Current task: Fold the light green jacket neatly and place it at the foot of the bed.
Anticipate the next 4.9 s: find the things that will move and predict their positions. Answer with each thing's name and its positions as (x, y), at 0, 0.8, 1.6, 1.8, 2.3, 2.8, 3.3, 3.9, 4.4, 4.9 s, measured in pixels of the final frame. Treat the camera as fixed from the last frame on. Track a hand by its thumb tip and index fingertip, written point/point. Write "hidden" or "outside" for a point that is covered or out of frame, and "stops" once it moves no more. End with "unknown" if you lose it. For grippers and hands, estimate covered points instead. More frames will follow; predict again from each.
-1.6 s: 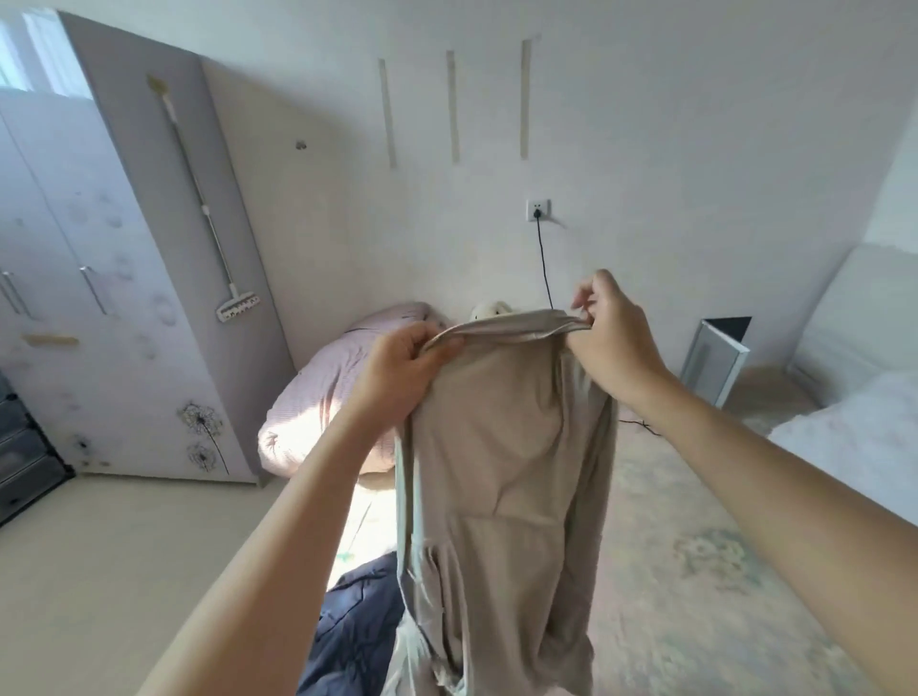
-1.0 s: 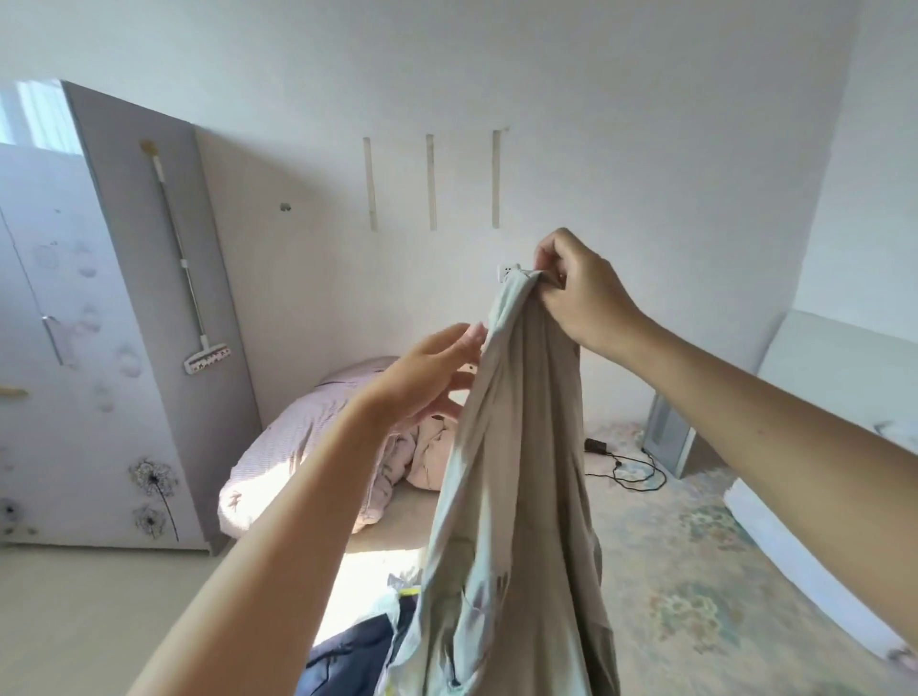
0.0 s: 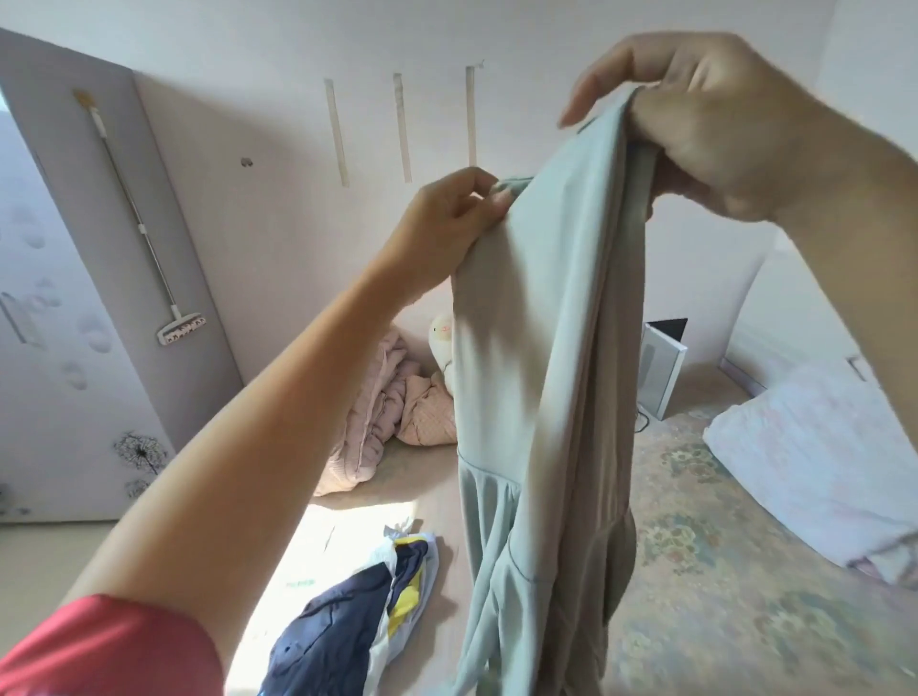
light green hooded jacket: (545, 459) (527, 460) (561, 556) (531, 603) (528, 682) (529, 691) outside outside stops
left hand: (508, 193)/(505, 214) (497, 316)/(498, 332) (520, 406)/(518, 421) (497, 454)/(495, 463) (492, 648)/(484, 624) outside outside outside outside outside
right hand: (621, 131)/(565, 125) (584, 311)/(558, 317) (579, 368)/(557, 366) (566, 437)/(554, 433) (558, 613)/(558, 617) outside outside outside outside outside

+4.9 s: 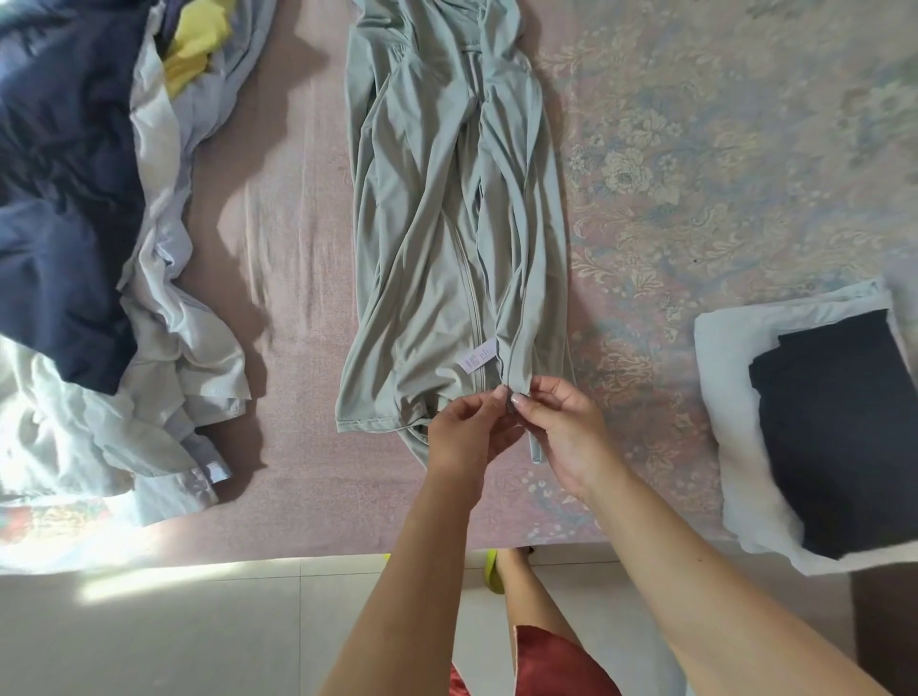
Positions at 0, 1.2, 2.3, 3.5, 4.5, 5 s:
left hand: (506, 394)/(509, 399) (502, 389)/(504, 396) (491, 399)/(493, 406) (514, 407)/(514, 412) (486, 406)/(493, 439) (491, 418)/(502, 451)
right hand: (514, 400)/(512, 381) (501, 406)/(498, 418) (519, 407)/(508, 413) (520, 394)/(517, 406) (500, 408)/(502, 413) (514, 406)/(524, 423)

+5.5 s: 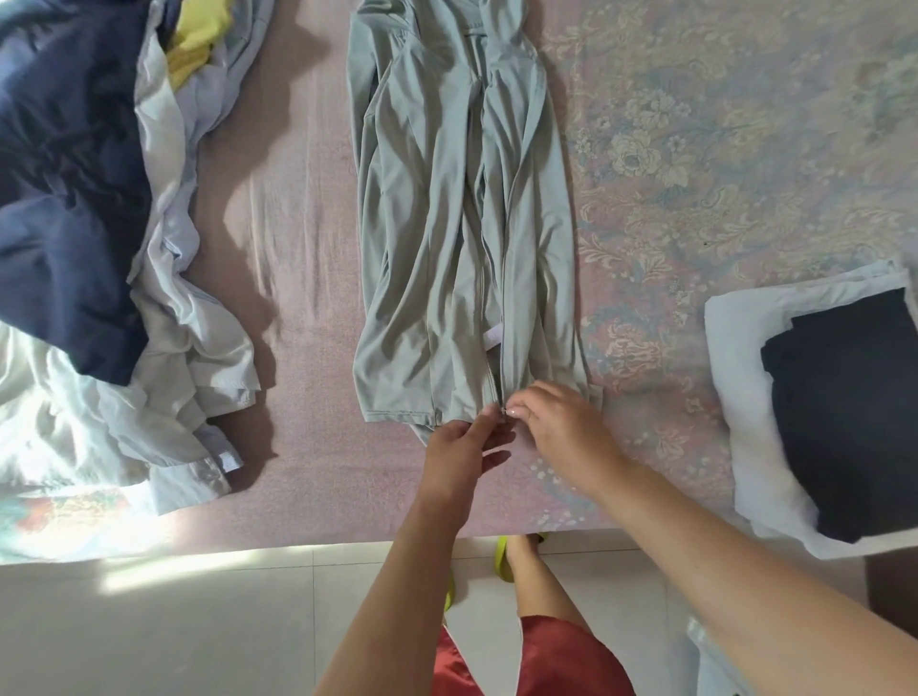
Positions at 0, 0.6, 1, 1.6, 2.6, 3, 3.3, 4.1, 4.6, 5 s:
light green hooded jacket: (466, 212) (464, 213) (461, 212) (461, 213) (463, 213) (464, 215) (468, 260) (474, 430) stops
left hand: (495, 407)/(512, 422) (484, 406)/(482, 432) (467, 388)/(487, 409) (472, 399)/(486, 427) (495, 391)/(491, 406) (513, 391)/(492, 399) (502, 397)/(497, 417) (502, 443)/(493, 439) (491, 441)/(484, 429) (492, 442)/(484, 431)
right hand: (517, 410)/(513, 409) (514, 384)/(499, 387) (479, 395)/(497, 409) (485, 390)/(499, 400) (519, 425)/(530, 426) (510, 411)/(515, 422) (511, 415)/(518, 419) (511, 476)/(508, 467) (506, 482)/(503, 470) (505, 478)/(507, 477)

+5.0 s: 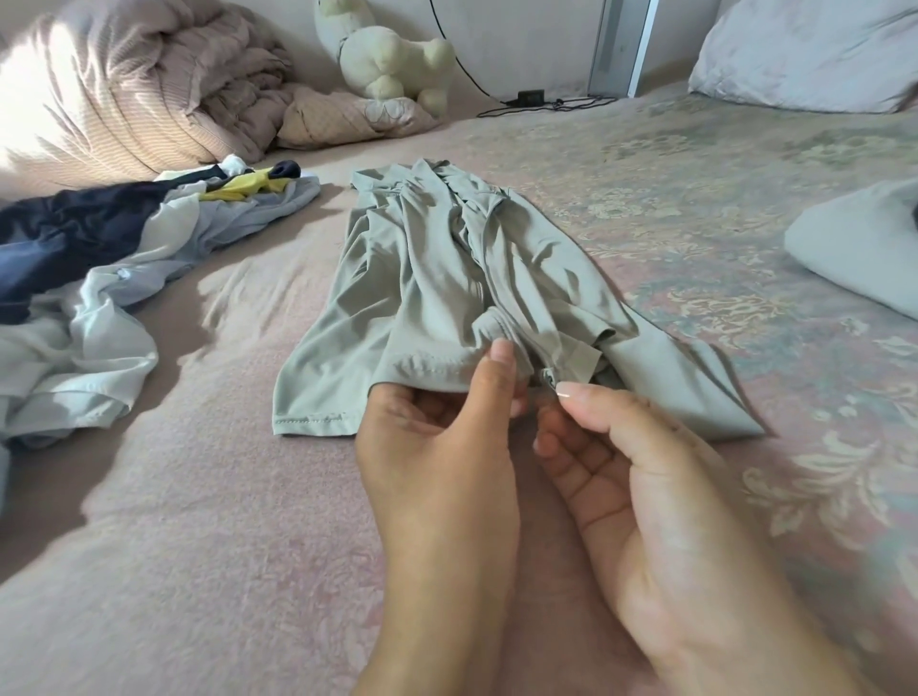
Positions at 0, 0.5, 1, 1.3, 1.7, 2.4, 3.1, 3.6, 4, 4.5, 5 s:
light green hooded jacket: (466, 280) (472, 282) (469, 279) (467, 286) (469, 292) (457, 270) (436, 246) (436, 278) (439, 298) (449, 299) (446, 274)
left hand: (513, 340)/(500, 364) (540, 364)/(517, 379) (501, 366)/(500, 386) (521, 359)/(546, 421) (533, 371)/(523, 450) (507, 377)/(531, 458) (552, 395)/(564, 431) (537, 397)/(557, 468) (635, 450)/(586, 615) (564, 445)/(556, 360) (513, 295)/(498, 254)
right hand: (562, 405)/(566, 398) (556, 404)/(571, 399) (554, 377)/(529, 399) (539, 391)/(533, 407) (546, 386)/(537, 403) (574, 413)/(567, 414) (495, 371)/(516, 382) (488, 365)/(531, 368) (499, 302)/(523, 304) (469, 279)/(489, 285) (446, 231)/(461, 238)

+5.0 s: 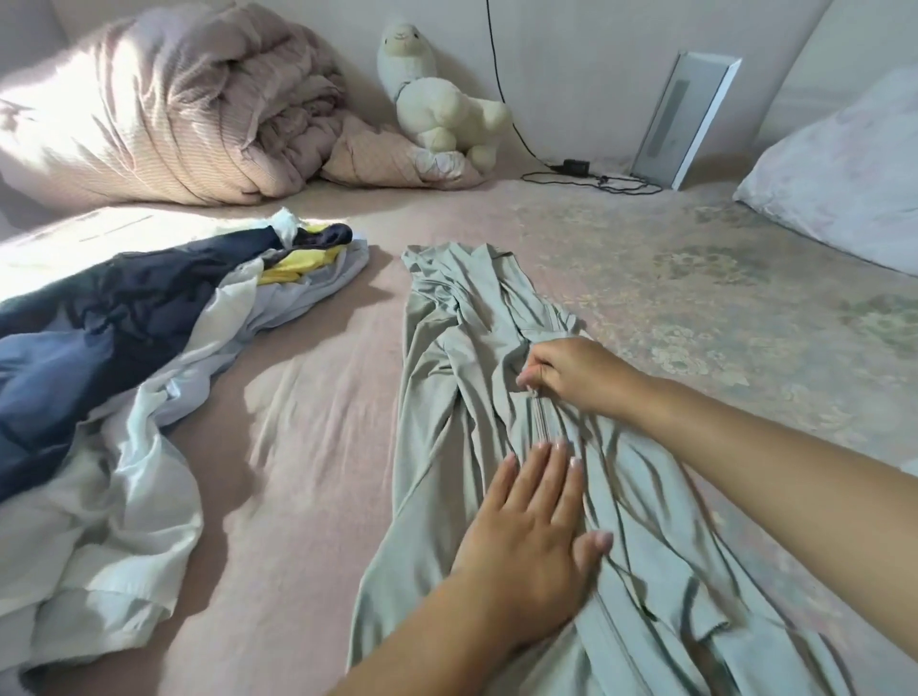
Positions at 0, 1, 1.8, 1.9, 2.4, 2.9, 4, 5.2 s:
light green hooded jacket: (516, 438) (520, 440) (534, 389) (524, 398) (527, 362) (610, 360) (656, 482) (560, 465)
left hand: (605, 516)/(581, 440) (585, 513)/(568, 463) outside/(593, 636) outside/(563, 625) (491, 662)/(507, 605) outside/(295, 595) outside (34, 433)/(92, 406)
right hand: (515, 375)/(529, 383) (617, 442)/(626, 412) (856, 341)/(828, 314) (824, 428)/(780, 384) (843, 545)/(825, 547) outside outside outside

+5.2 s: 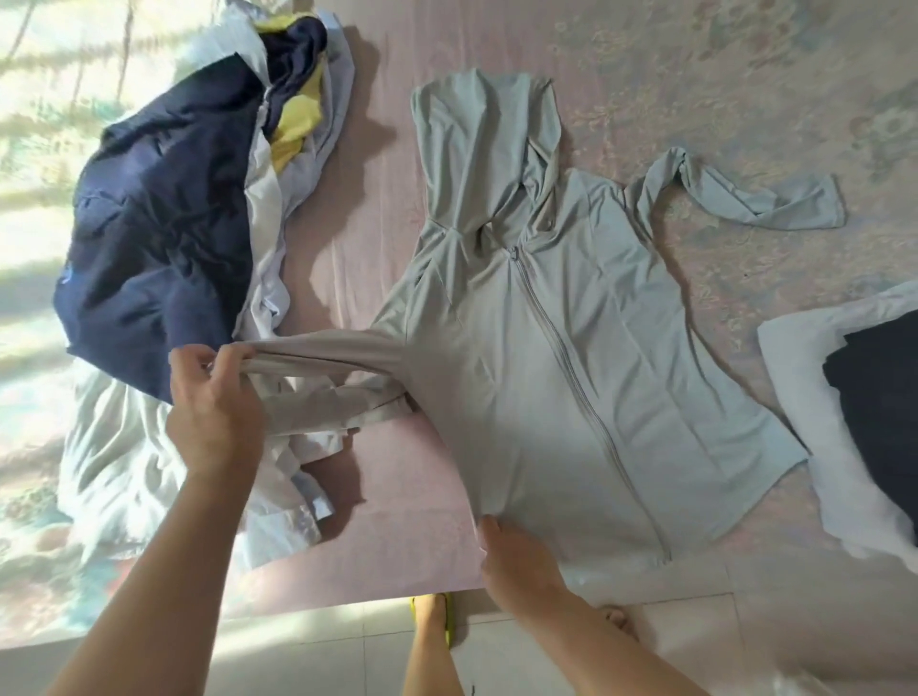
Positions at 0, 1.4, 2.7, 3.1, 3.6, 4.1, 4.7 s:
light green hooded jacket: (552, 352) (506, 345) (367, 391) (164, 462) (134, 474) (395, 351) (593, 282)
left hand: (242, 383)/(256, 356) (244, 438)/(237, 473) outside/(47, 585) outside outside (120, 343)/(143, 363) (533, 239)/(527, 237)
right hand: (499, 543)/(482, 532) (305, 449)/(283, 456) (89, 546)/(101, 526) outside outside (26, 450)/(70, 443) (753, 185)/(751, 169)

